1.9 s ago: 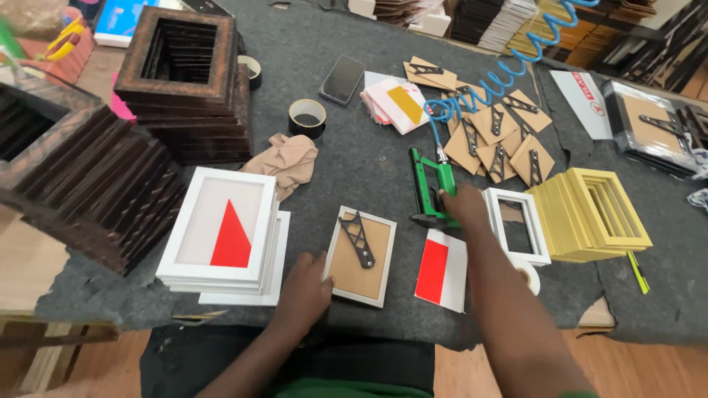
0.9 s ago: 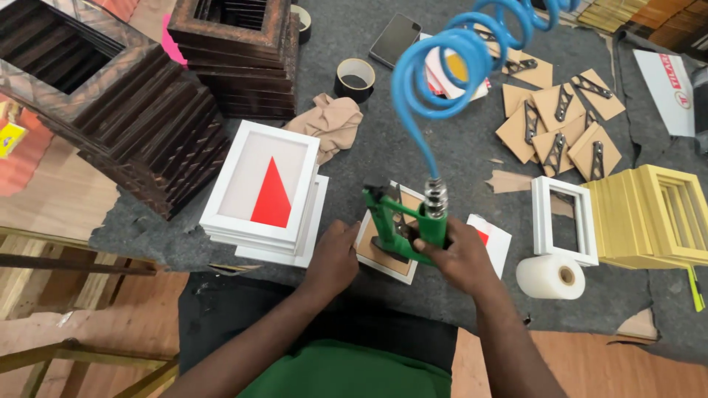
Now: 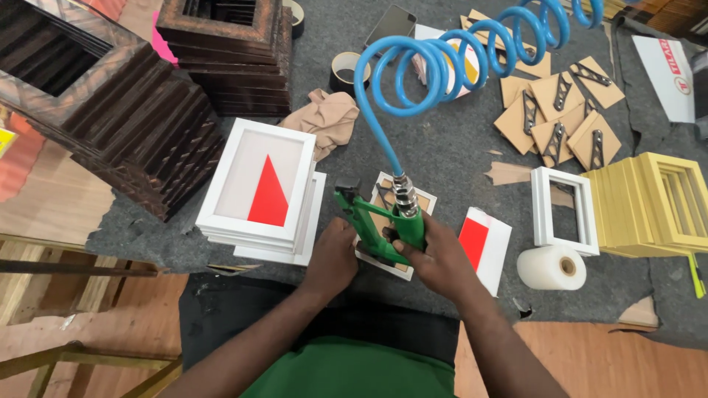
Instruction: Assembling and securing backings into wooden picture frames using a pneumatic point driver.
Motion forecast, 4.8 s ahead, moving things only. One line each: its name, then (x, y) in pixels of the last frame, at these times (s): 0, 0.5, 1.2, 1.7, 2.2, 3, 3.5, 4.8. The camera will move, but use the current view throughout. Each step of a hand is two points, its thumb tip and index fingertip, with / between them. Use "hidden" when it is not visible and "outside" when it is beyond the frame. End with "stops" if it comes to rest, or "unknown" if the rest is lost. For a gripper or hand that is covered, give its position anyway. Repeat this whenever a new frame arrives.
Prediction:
green pneumatic point driver: (382, 227) (391, 189) (397, 192) (476, 222) (488, 218) (407, 180) (492, 210) (419, 148)
white picture frame with backing: (395, 232) (392, 233) (387, 233) (403, 228) (403, 230) (404, 236) (404, 236) (408, 220)
left hand: (350, 244)/(360, 235) (350, 244)/(360, 223) (349, 266)/(359, 244) (389, 235)/(400, 224) (406, 232)/(404, 220) (368, 224)/(370, 199) (391, 203)/(398, 194) (371, 228)/(378, 206)
right hand: (394, 246)/(397, 223) (403, 204)/(413, 171) (402, 208)/(416, 184) (473, 236)/(483, 221) (482, 232)/(492, 218) (412, 196)/(423, 179) (492, 224)/(499, 210) (428, 164)/(440, 135)

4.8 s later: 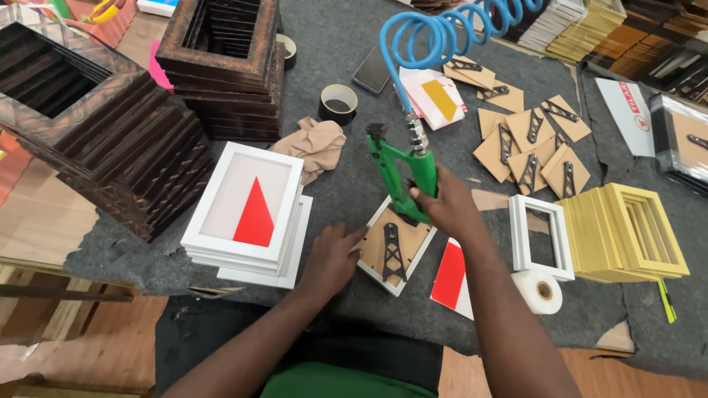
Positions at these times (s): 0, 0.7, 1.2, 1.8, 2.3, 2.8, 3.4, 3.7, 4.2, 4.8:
green pneumatic point driver: (405, 177) (454, 202) (463, 263) (450, 258) stops
white picture frame with backing: (395, 244) (393, 244) (384, 255) (363, 245) (371, 251) (243, 192) (244, 205) (247, 204) (256, 222) (257, 218)
stack of white picture frames: (247, 212) (247, 212) (247, 212) (247, 212) (247, 212) (247, 212) (247, 212) (250, 264) (262, 278) (263, 273)
left hand: (359, 252)/(366, 231) (366, 257)/(363, 247) (383, 338)/(394, 311) (359, 283)/(346, 244) (340, 274)/(347, 241) (190, 221)/(180, 190) (176, 167)/(207, 178) (180, 175)/(229, 194) (196, 196)/(238, 202) (187, 205)/(231, 215)
right hand: (414, 192)/(425, 165) (452, 214)/(464, 198) (470, 253)/(473, 244) (370, 283)/(377, 276) (390, 289)/(387, 274) (274, 246)/(284, 216) (310, 220)/(306, 212) (303, 224)/(289, 225) (302, 241)/(289, 238) (305, 238)/(278, 240)

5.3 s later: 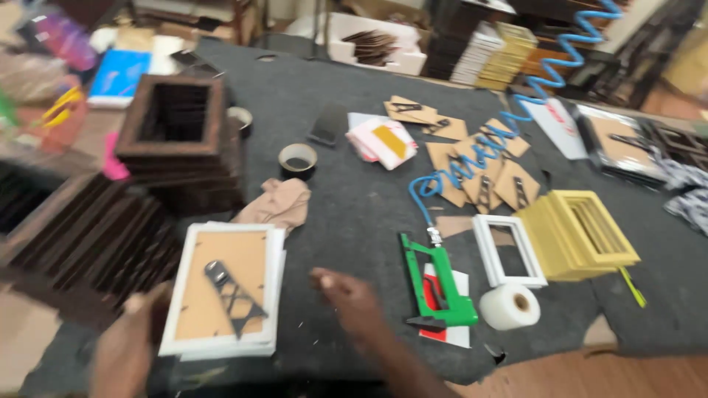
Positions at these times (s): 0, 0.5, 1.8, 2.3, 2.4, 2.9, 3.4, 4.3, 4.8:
white picture frame: (509, 250) (510, 237) (354, 283) (349, 277) (346, 274) (340, 276) stops
plastic sheet with yellow patch: (385, 142) (385, 142) (385, 142) (382, 141) (384, 140) (382, 183) (358, 243) (407, 226) (501, 212)
plastic sheet with red TILAR logo: hidden hidden hidden hidden hidden hidden hidden (334, 234) (357, 202)
right hand: (336, 276)/(323, 275) (500, 252)/(511, 247) (402, 169)/(407, 160) (381, 162)/(400, 145) (379, 159)/(394, 150) (393, 202)/(377, 202) (376, 280)/(368, 255) (377, 267)/(418, 229) (488, 227)/(481, 221)

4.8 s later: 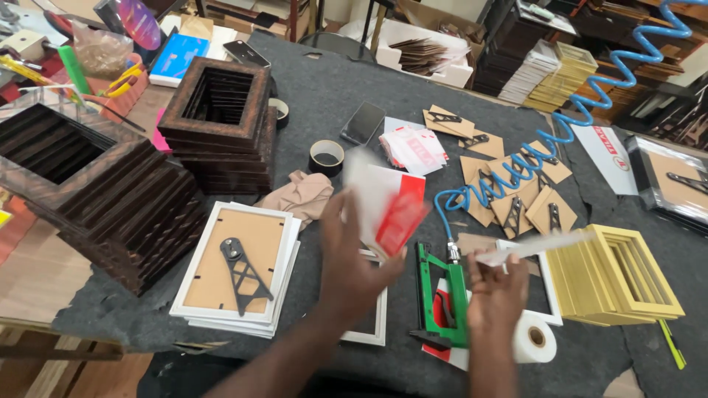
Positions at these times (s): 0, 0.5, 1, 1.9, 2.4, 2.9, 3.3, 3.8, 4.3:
plastic sheet with yellow patch: (533, 247) (445, 241) (411, 240) (387, 228) (434, 254) (588, 266) (377, 272) (392, 237) (370, 279)
plastic sheet with red TILAR logo: (382, 208) (375, 179) stops
plastic sheet with pink corner: hidden hidden hidden hidden (353, 252) (130, 182) (186, 221) (179, 224) (190, 235)
left hand: (401, 252)/(349, 189) (447, 272)/(424, 216) (411, 289)/(391, 220) (378, 255)/(392, 249) (353, 241)/(356, 240) (137, 176)/(126, 165) (175, 210)/(172, 204) (173, 215)/(173, 205) (182, 225)/(187, 219)
right hand: (516, 259)/(508, 251) (437, 288)/(435, 248) (401, 301)/(424, 251) (389, 283)/(398, 247) (430, 265)/(426, 261) (577, 267)/(580, 259) (396, 275)/(396, 254) (414, 265)/(413, 245) (391, 275)/(390, 274)

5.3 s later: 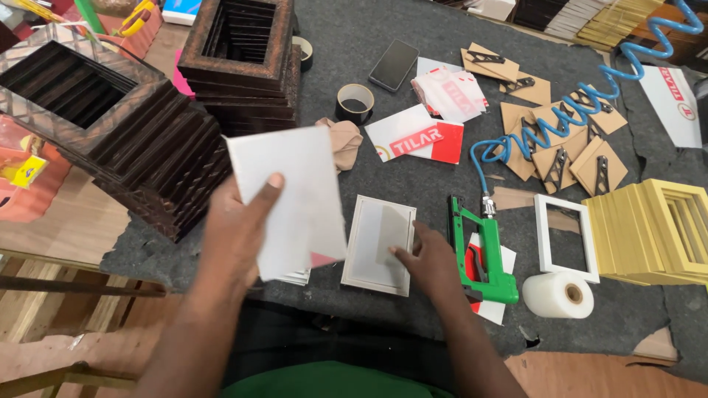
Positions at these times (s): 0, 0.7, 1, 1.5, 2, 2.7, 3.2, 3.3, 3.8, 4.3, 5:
green pneumatic point driver: (478, 254) (478, 254) (478, 254) (478, 254) (478, 254) (478, 254) (478, 254) (478, 254) (478, 254) (477, 261) (376, 249)
plastic sheet with pink corner: (288, 201) (453, 150) (403, 140) stops
brown backing board with black stand: (555, 166) (555, 166) (555, 166) (555, 166) (555, 166) (555, 183) (387, 244) (385, 243) (384, 245) (387, 245) (390, 252)
left hand: (280, 180)/(282, 176) (389, 286)/(379, 243) (378, 294)/(359, 235) (377, 293)/(361, 240) (371, 301)/(362, 253) (375, 290)/(357, 237) (371, 289)/(348, 238) (370, 289)/(350, 240) (371, 290)/(350, 239) (361, 268)/(349, 230) (356, 269)/(352, 249)
right hand: (393, 252)/(415, 224) (453, 166)/(450, 167) (402, 220)/(402, 199) (386, 239)/(399, 211) (562, 162)/(560, 162) (572, 200)/(570, 188) (394, 277)/(399, 257) (391, 276)/(396, 257) (426, 255)/(440, 239) (486, 251)/(491, 253) (393, 259)/(398, 242)

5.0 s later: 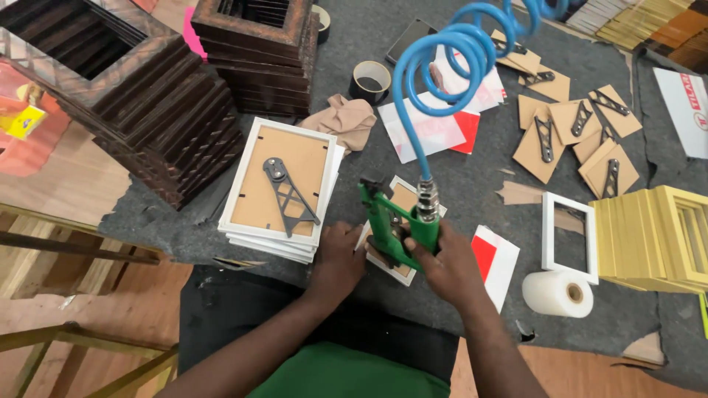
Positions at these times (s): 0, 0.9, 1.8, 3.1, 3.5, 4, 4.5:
green pneumatic point driver: (398, 227) (467, 170) (464, 163) (426, 202) (447, 201) (505, 223) (430, 224)
white picture frame: (400, 232) (420, 220) (423, 215) (420, 244) (416, 240) (413, 241) (410, 243)
brown backing board with black stand: (399, 234) (420, 220) (423, 215) (419, 245) (415, 241) (413, 241) (406, 245)
left hand: (363, 248)/(361, 228) (386, 243)/(385, 214) (395, 226)/(392, 212) (387, 235)/(382, 207) (389, 236)/(386, 217) (402, 199)/(406, 200) (371, 228)/(379, 219)
right hand: (407, 240)/(412, 224) (466, 179)/(475, 169) (468, 172)/(482, 161) (434, 212)/(440, 196) (447, 214)/(454, 202) (511, 227)/(517, 218) (431, 238)/(442, 224)

